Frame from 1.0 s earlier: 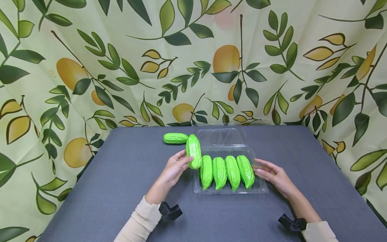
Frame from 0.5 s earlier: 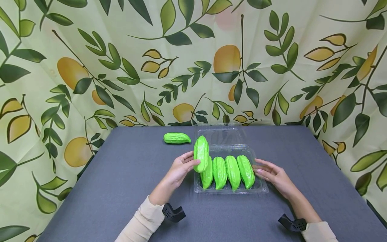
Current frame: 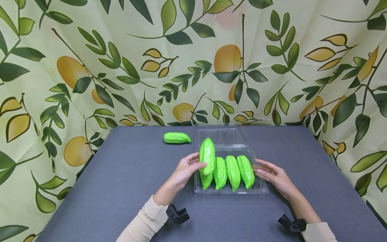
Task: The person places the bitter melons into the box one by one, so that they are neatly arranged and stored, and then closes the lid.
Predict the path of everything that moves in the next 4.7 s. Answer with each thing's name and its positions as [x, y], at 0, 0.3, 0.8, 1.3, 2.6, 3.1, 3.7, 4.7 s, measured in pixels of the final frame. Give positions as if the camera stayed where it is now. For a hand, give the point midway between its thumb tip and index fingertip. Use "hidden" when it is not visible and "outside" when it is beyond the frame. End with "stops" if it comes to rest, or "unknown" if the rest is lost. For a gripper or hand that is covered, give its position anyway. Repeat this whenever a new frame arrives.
green bitter melon: [207, 157] [211, 158] [218, 161] [224, 165] [237, 169] [239, 170] [241, 172] [244, 170]
left hand: [206, 160] [209, 161] [216, 164] [223, 167] [236, 170] [239, 171] [242, 174] [243, 174]

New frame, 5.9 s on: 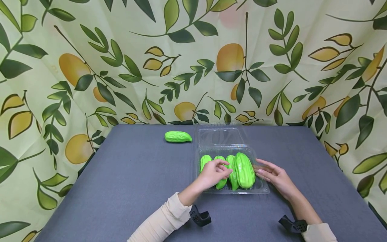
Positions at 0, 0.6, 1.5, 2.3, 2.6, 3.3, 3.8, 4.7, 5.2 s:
left hand: [234, 169] [218, 159] [201, 149] [184, 145] [180, 143] [171, 138] [169, 135] [171, 136] [173, 138]

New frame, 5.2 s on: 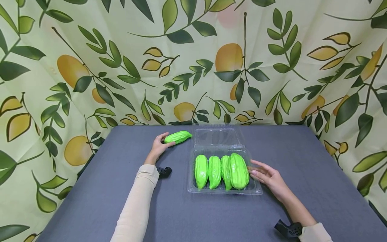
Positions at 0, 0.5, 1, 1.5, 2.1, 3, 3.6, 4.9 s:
green bitter melon: [178, 138] [177, 138] [176, 136] [172, 136] [172, 137] [174, 142] [176, 145] [182, 152]
left hand: [172, 138] [174, 139] [172, 139] [169, 138] [170, 140] [172, 145] [175, 149] [182, 158]

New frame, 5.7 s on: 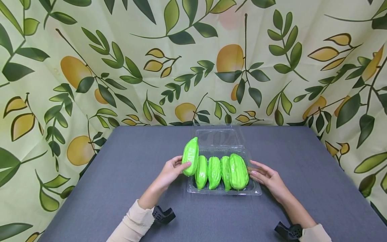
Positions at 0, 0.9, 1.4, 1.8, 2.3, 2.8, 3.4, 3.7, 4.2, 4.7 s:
green bitter melon: [191, 157] [202, 160] [205, 164] [205, 165] [206, 167] [205, 168] [202, 169] stops
left hand: [190, 162] [201, 164] [204, 166] [206, 165] [208, 165] [205, 166] [191, 157] [184, 149] [182, 142] [186, 143]
right hand: [253, 168] [254, 168] [254, 168] [253, 168] [253, 169] [251, 169] [247, 163] [248, 151] [245, 143] [242, 141]

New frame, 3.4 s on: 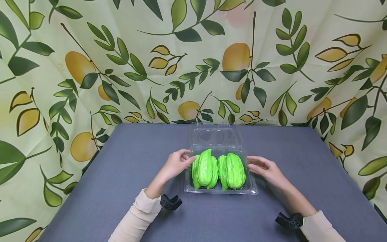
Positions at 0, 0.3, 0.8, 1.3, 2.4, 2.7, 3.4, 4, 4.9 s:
left hand: [195, 156] [188, 148] [186, 141] [189, 142] stops
right hand: [251, 163] [252, 151] [249, 143] [246, 141] [245, 140] [246, 140] [248, 141] [249, 142] [250, 145]

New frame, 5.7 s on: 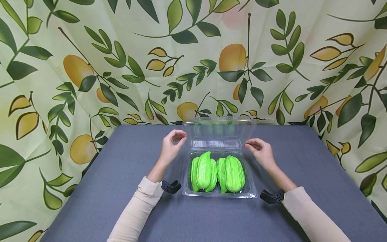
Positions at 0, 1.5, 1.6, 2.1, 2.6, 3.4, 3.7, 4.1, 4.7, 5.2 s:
clear plastic clamshell box: [219, 160] [219, 168] [219, 169] [220, 169] [220, 171] stops
left hand: [187, 137] [186, 151] [186, 152] [184, 155] [185, 157] [185, 169] [185, 171] [185, 175] [186, 179] [186, 185]
right hand: [248, 145] [254, 149] [254, 149] [256, 152] [257, 156] [257, 168] [257, 171] [257, 178] [255, 191] [255, 200]

